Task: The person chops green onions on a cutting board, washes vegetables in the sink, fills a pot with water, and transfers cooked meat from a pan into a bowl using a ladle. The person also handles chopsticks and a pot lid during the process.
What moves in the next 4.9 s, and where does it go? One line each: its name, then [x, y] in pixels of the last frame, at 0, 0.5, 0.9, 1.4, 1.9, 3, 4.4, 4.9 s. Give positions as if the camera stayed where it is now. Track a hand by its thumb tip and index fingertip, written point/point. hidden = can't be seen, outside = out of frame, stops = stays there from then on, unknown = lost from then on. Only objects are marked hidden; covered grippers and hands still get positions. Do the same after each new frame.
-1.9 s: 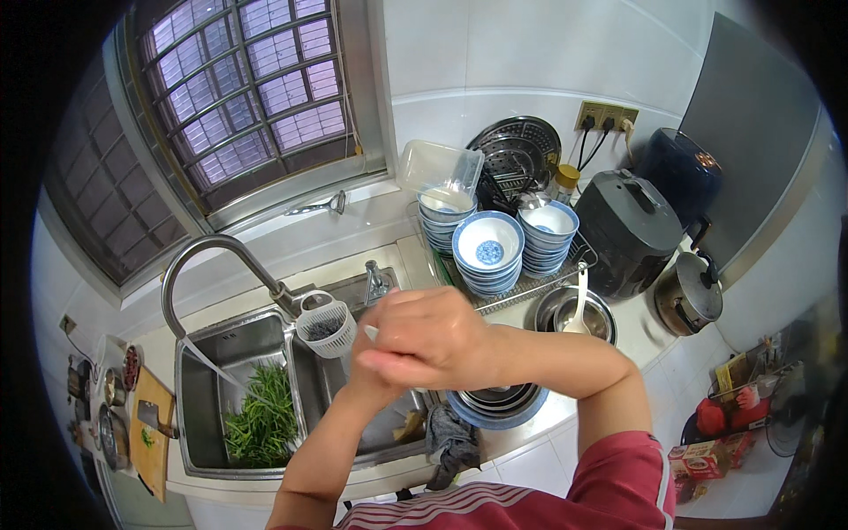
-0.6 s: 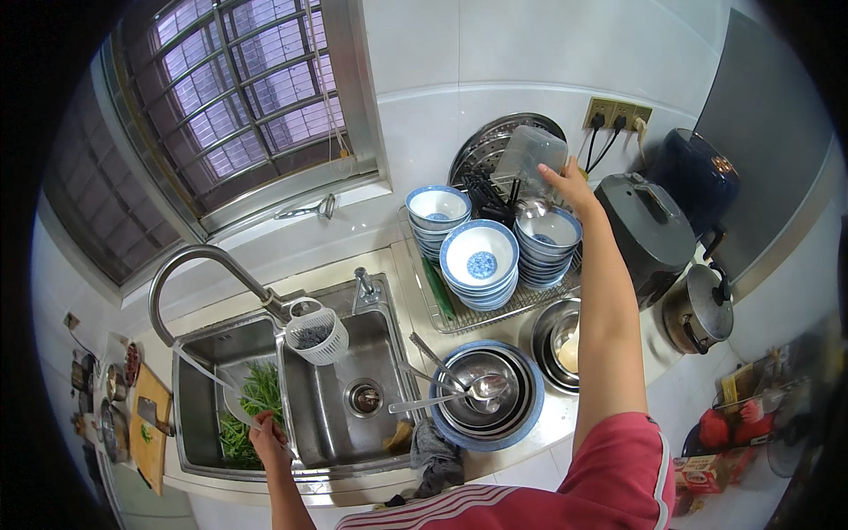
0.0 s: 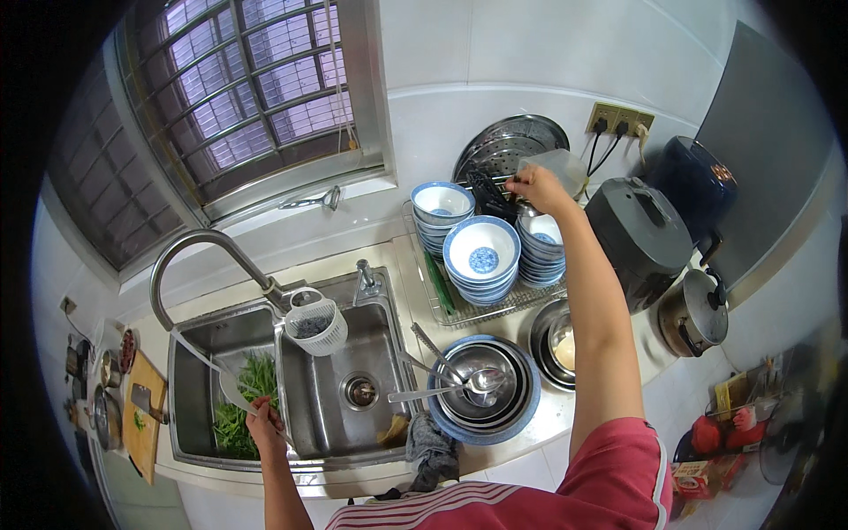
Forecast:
white rice paddle: [238, 395] [237, 404] [234, 404] [238, 399] [233, 406] [237, 416] [215, 359] [228, 362]
bunch of black chopsticks: hidden hidden [500, 174] [510, 60] [559, 211] [544, 185] [227, 377] [228, 377]
left hand: [264, 402]/[265, 399] [261, 410]/[263, 407] [259, 410]/[261, 407] [264, 407]/[267, 404] [257, 411]/[259, 407] [263, 419]/[264, 414] [234, 374]/[244, 373] [248, 377]/[248, 374]
right hand: [509, 188]/[517, 187] [498, 190]/[502, 181] [494, 178]/[505, 173] [494, 76]/[504, 77] [511, 208]/[509, 200] [511, 178]/[514, 171] [208, 324]/[209, 323] [202, 332]/[205, 349]

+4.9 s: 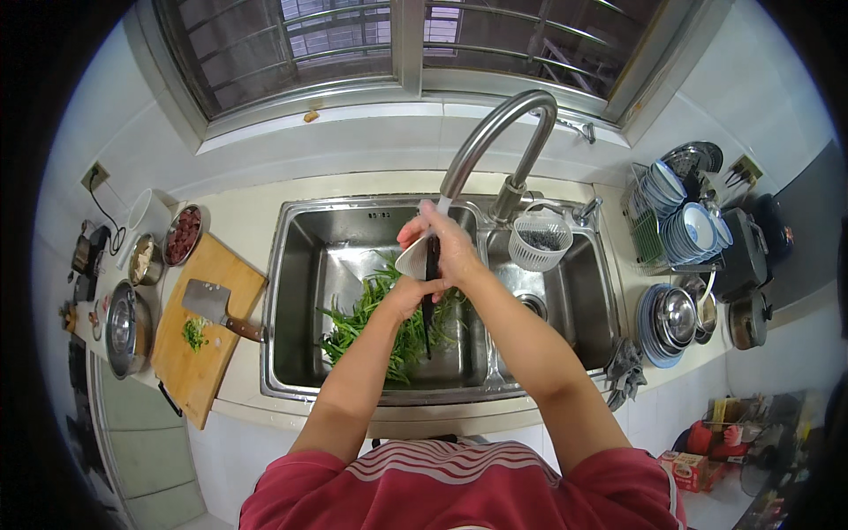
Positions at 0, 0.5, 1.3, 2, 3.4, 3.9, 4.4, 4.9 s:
white rice paddle: [413, 261] [367, 264] [318, 270] [430, 252] [135, 302] [139, 320] [147, 313] [152, 308]
bunch of black chopsticks: [429, 281] [393, 289] [362, 297] [440, 294] [143, 287] [141, 304] [150, 303] [151, 307]
round plastic tub of raw meat: hidden hidden hidden hidden [106, 307] [106, 307] [118, 284] [110, 255]
left hand: [450, 284]/[444, 279] [397, 262]/[393, 279] [351, 263]/[358, 273] [458, 281]/[447, 291] [143, 379]/[145, 376] [126, 354]/[118, 346] [108, 303]/[131, 300] [98, 266]/[102, 265]
right hand: [422, 215]/[410, 239] [444, 300]/[441, 298] [491, 329]/[491, 329] [465, 261]/[469, 236] [158, 295]/[161, 280] [140, 293]/[143, 290] [150, 299]/[150, 290] [146, 301]/[152, 299]

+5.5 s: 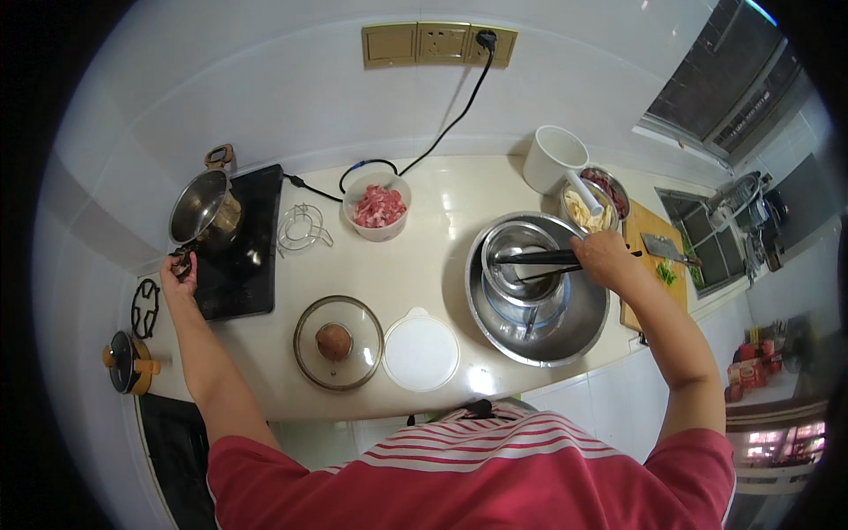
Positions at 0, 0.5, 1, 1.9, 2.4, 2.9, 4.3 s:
white rice paddle: [538, 268] [540, 278] [567, 274] hidden hidden hidden [607, 332]
bunch of black chopsticks: [556, 258] [561, 268] [569, 252] [571, 244] [569, 270] [576, 264] [572, 315]
steel pot with brown handles: [205, 212] [231, 226] [412, 223] [519, 221] [526, 219] [539, 217] [516, 218]
left hand: [173, 255]/[175, 259] [174, 262]/[173, 266] [315, 239]/[318, 227] [478, 228]/[470, 213] [492, 233]/[482, 213] [511, 237]/[498, 209] [476, 231]/[466, 223]
right hand: [585, 254]/[583, 249] [600, 285]/[588, 265] [597, 247]/[592, 236] [564, 226]/[572, 217] [572, 270]/[578, 259] [573, 277]/[590, 261] [594, 290]/[598, 273]

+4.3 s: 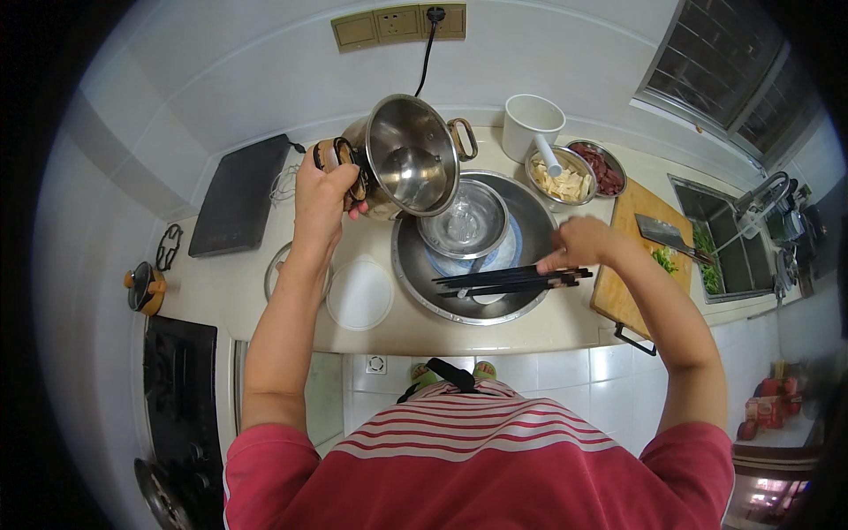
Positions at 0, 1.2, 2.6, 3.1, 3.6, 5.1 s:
bunch of black chopsticks: [513, 280] [489, 268] stops
steel pot with brown handles: [405, 156] [386, 166] [450, 138] [452, 115] [421, 147] [236, 188]
small steel bowl: [464, 219] [470, 212] [527, 177] [623, 225] [630, 285] [631, 283]
left hand: [354, 164]/[350, 160] [333, 180]/[330, 172] [440, 183]/[431, 149] [418, 158]/[409, 133] [337, 171]/[340, 165] [197, 233]/[197, 244]
right hand: [553, 261]/[563, 245] [505, 192]/[513, 195] [568, 178]/[567, 168] [666, 234]/[668, 242] [661, 306]/[656, 309] [528, 279]/[531, 271]

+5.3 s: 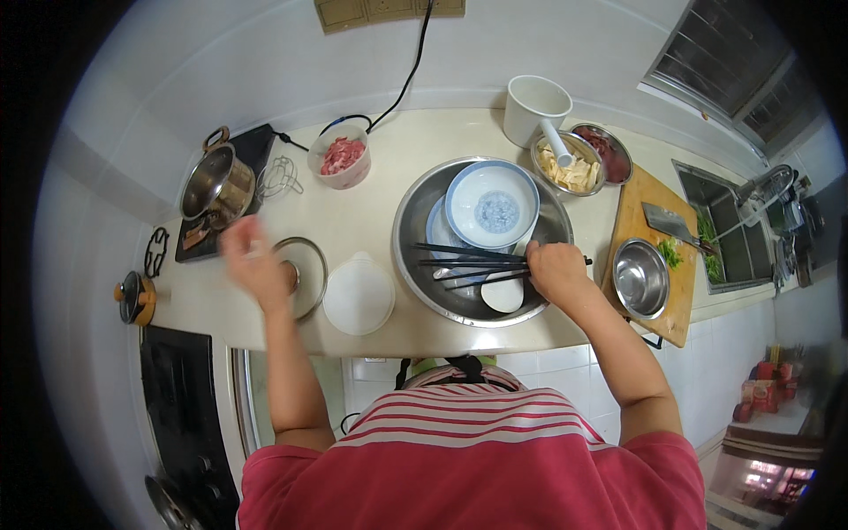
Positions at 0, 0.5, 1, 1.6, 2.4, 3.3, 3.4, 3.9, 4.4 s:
white rice paddle: [504, 288] [504, 288] [504, 288] [504, 288] [504, 288] [521, 253] [518, 256] [577, 257] [670, 258]
bunch of black chopsticks: [490, 264] [513, 273] [620, 248] [663, 230] [656, 267] [628, 266] [630, 264] [640, 273] [640, 273]
metal spoon: [454, 272] [454, 272] [460, 268] [470, 262] [634, 293] stops
left hand: [264, 232]/[256, 232] [426, 276]/[423, 274] [446, 286]/[447, 283] [425, 251]/[433, 240] [549, 266]/[543, 257] [493, 279]/[486, 278] [486, 277]/[484, 275] [577, 288]/[585, 274] [599, 286]/[591, 279]
right hand: [537, 265]/[540, 261] [564, 266]/[564, 262] [659, 287]/[664, 275] [662, 277]/[664, 277] [658, 307]/[667, 318] [639, 294]/[660, 281] [643, 292]/[664, 278] [623, 312]/[622, 289] [694, 291]/[695, 279]

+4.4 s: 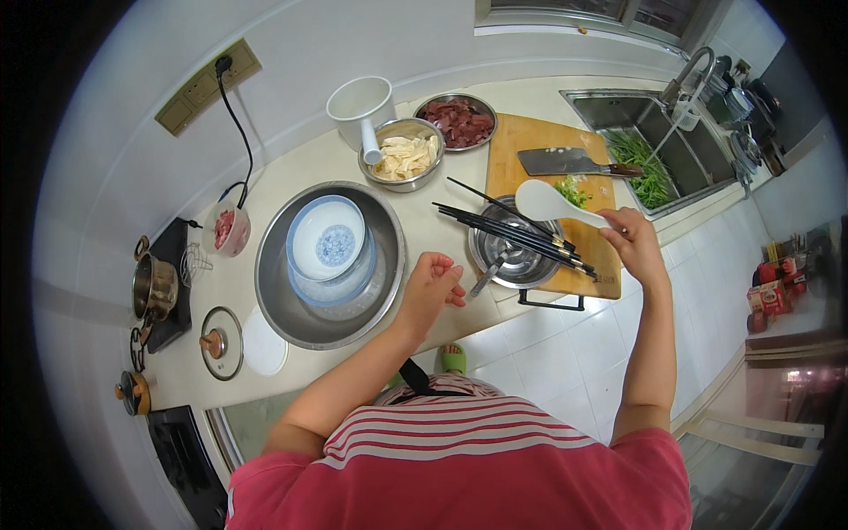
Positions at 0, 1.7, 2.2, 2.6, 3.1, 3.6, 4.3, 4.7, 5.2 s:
white rice paddle: [550, 204] [747, 338] [784, 263] [785, 217] [778, 179] [770, 166] [771, 163] [767, 151] [766, 150]
bunch of black chopsticks: [517, 237] [743, 336] [781, 264] [781, 215] [774, 183] [768, 170] [771, 167] [768, 157] [767, 152]
small steel bowl: [515, 244] [739, 346] [779, 272] [782, 224] [774, 182] [768, 170] [770, 165] [766, 153] [767, 151]
metal spoon: [492, 270] [734, 345] [777, 269] [783, 227] [778, 189] [771, 177] [774, 174] [771, 162] [771, 160]
lidded steel pot with black handles: hidden [774, 157] [774, 157] [774, 157] [774, 157] [775, 169] [779, 177] [790, 196] [784, 203]
left hand: [459, 269]/[453, 264] [726, 333]/[726, 322] [769, 264]/[767, 256] [773, 221]/[769, 214] [766, 183]/[762, 178] [759, 174]/[755, 169] [762, 172]/[759, 168] [759, 157]/[755, 155] [772, 187]/[767, 187]
right hand: [604, 231]/[601, 216] [732, 364]/[745, 352] [775, 287]/[783, 280] [781, 234]/[784, 227] [778, 172]/[774, 172] [788, 189]/[787, 189] [791, 203]/[789, 200] [798, 222]/[798, 219] [796, 229]/[796, 224]

